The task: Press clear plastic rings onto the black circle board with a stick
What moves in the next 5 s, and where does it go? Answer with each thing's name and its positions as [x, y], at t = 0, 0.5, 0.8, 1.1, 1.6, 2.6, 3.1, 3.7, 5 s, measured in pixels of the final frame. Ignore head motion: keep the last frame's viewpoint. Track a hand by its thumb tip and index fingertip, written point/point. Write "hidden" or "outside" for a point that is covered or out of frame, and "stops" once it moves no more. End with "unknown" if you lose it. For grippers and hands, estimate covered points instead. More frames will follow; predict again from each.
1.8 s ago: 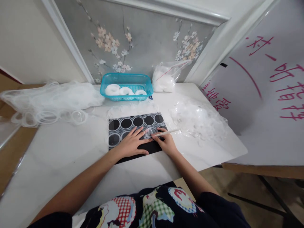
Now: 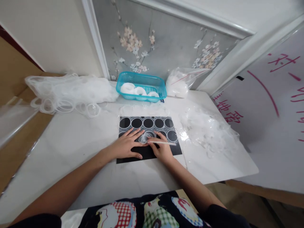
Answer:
white flat stick: [162, 142] [165, 129] [153, 137] [153, 141] [180, 120] [140, 136] [140, 141] [137, 129] [188, 149]
left hand: [142, 159]/[147, 145] [137, 162]/[144, 147] [131, 164]/[137, 146] [132, 164]/[138, 146] [132, 163]/[139, 147] [117, 162]/[123, 151] [118, 160]/[123, 151] [119, 160]/[123, 152] [110, 124]/[104, 128]
right hand: [150, 143]/[146, 143] [153, 125]/[150, 127] [137, 144]/[135, 146] [138, 144]/[136, 144] [159, 115]/[156, 114] [125, 144]/[123, 145] [125, 146]/[123, 147] [134, 128]/[130, 128] [168, 151]/[165, 150]

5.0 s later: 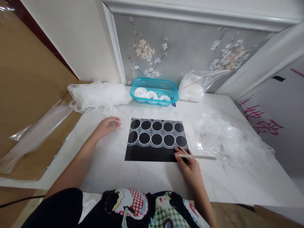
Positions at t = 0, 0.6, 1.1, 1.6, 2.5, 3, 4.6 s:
white flat stick: [197, 156] [200, 158] [193, 155] [194, 154] [144, 124] [144, 130] hidden
left hand: [122, 123]/[118, 126] [195, 134]/[200, 124] [186, 130]/[190, 117] [190, 140]/[194, 134] [133, 146]/[137, 143] [135, 146]/[140, 141] [143, 153]/[146, 139]
right hand: [175, 155]/[172, 154] [179, 151]/[176, 151] [174, 151]/[171, 151] [176, 151]/[173, 150] [135, 129]/[134, 130] [136, 132]/[132, 132] unknown

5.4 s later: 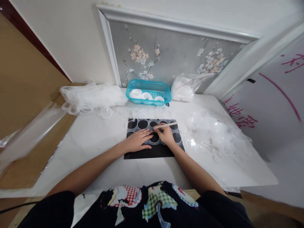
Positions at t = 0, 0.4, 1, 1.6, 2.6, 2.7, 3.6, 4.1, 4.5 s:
white flat stick: [165, 125] [165, 126] [177, 123] [171, 126] [169, 126] [199, 110] [181, 127] [194, 129] [193, 141]
left hand: [151, 148]/[154, 136] [151, 148]/[154, 136] [159, 142]/[159, 134] [162, 145]/[163, 136] [161, 146]/[163, 136] [161, 145]/[163, 136] [171, 148]/[173, 136] [170, 152]/[173, 141] [170, 153]/[172, 144]
right hand: [154, 128]/[152, 130] [154, 129]/[152, 130] [169, 123]/[165, 125] [164, 127]/[162, 128] [173, 122]/[168, 120] [190, 111]/[185, 108] [173, 128]/[170, 128] [184, 126]/[180, 127] [178, 139]/[174, 140]

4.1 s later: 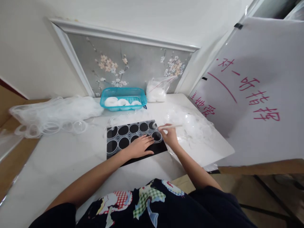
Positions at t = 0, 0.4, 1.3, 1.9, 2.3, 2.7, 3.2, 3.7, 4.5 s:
white flat stick: [170, 127] [171, 137] [185, 114] [160, 139] [160, 140] [157, 138] [151, 142] [160, 133] [151, 139]
bunch of clear plastic rings: hidden hidden hidden hidden hidden hidden [138, 141] [145, 140] [123, 146]
left hand: [154, 154]/[155, 142] [154, 154]/[155, 145] [154, 157]/[155, 146] [147, 161]/[148, 151] [147, 162]/[149, 151] [146, 163]/[148, 152] [144, 165]/[146, 157] [140, 152]/[142, 149] [131, 146]/[125, 152]
right hand: [161, 126]/[159, 128] [158, 139]/[156, 141] [174, 115]/[170, 115] [148, 142]/[146, 144] [149, 142]/[147, 143] [155, 135]/[151, 134] [140, 145]/[138, 146] [147, 137]/[147, 137] [139, 144]/[136, 145]

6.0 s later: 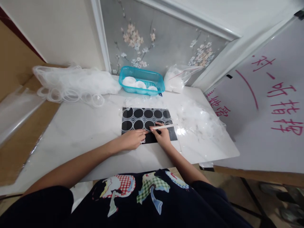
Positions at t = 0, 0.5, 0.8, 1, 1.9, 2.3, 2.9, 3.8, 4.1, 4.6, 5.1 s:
white flat stick: [162, 127] [155, 135] [183, 112] [155, 123] [147, 139] [148, 110] [141, 119] [166, 93] [173, 92] [227, 79] [166, 93]
bunch of clear plastic rings: [143, 140] [143, 140] [143, 140] [143, 140] [141, 141] [139, 143] [137, 142] [132, 140] [128, 136] [159, 121] [142, 103]
left hand: [141, 140]/[146, 138] [139, 140]/[145, 139] [142, 143]/[145, 143] [140, 143]/[143, 141] [137, 142]/[139, 139] [135, 144]/[137, 141] [133, 140]/[133, 139] [131, 134]/[130, 137] [139, 124]/[138, 122] [168, 108]/[172, 99] [153, 93]/[158, 86]
right hand: [151, 128]/[149, 129] [155, 128]/[149, 126] [169, 107]/[165, 107] [142, 130]/[139, 131] [141, 135]/[136, 135] [141, 111]/[138, 113] [131, 128]/[130, 129] [151, 94]/[149, 96] [154, 107]/[154, 108] [184, 100]/[180, 100] [153, 112]/[154, 119]

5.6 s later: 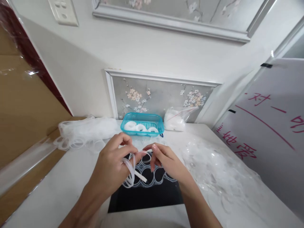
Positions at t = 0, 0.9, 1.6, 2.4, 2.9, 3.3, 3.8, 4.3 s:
bunch of clear plastic rings: [130, 171] [140, 208] [153, 185] [152, 181] [154, 177] [155, 188] [145, 176] [154, 183]
left hand: [141, 150]/[137, 156] [165, 223]/[159, 165] [124, 171]/[129, 164] [152, 202]/[151, 199] [152, 196]/[154, 195] [147, 193]/[157, 175] [152, 182]/[153, 188] [155, 207]/[148, 204]
right hand: [151, 146]/[142, 152] [142, 197]/[127, 185] [132, 195]/[142, 149] [150, 186]/[136, 160] [174, 194]/[148, 152] [155, 208]/[139, 177] [130, 216]/[128, 188] [163, 224]/[155, 167]

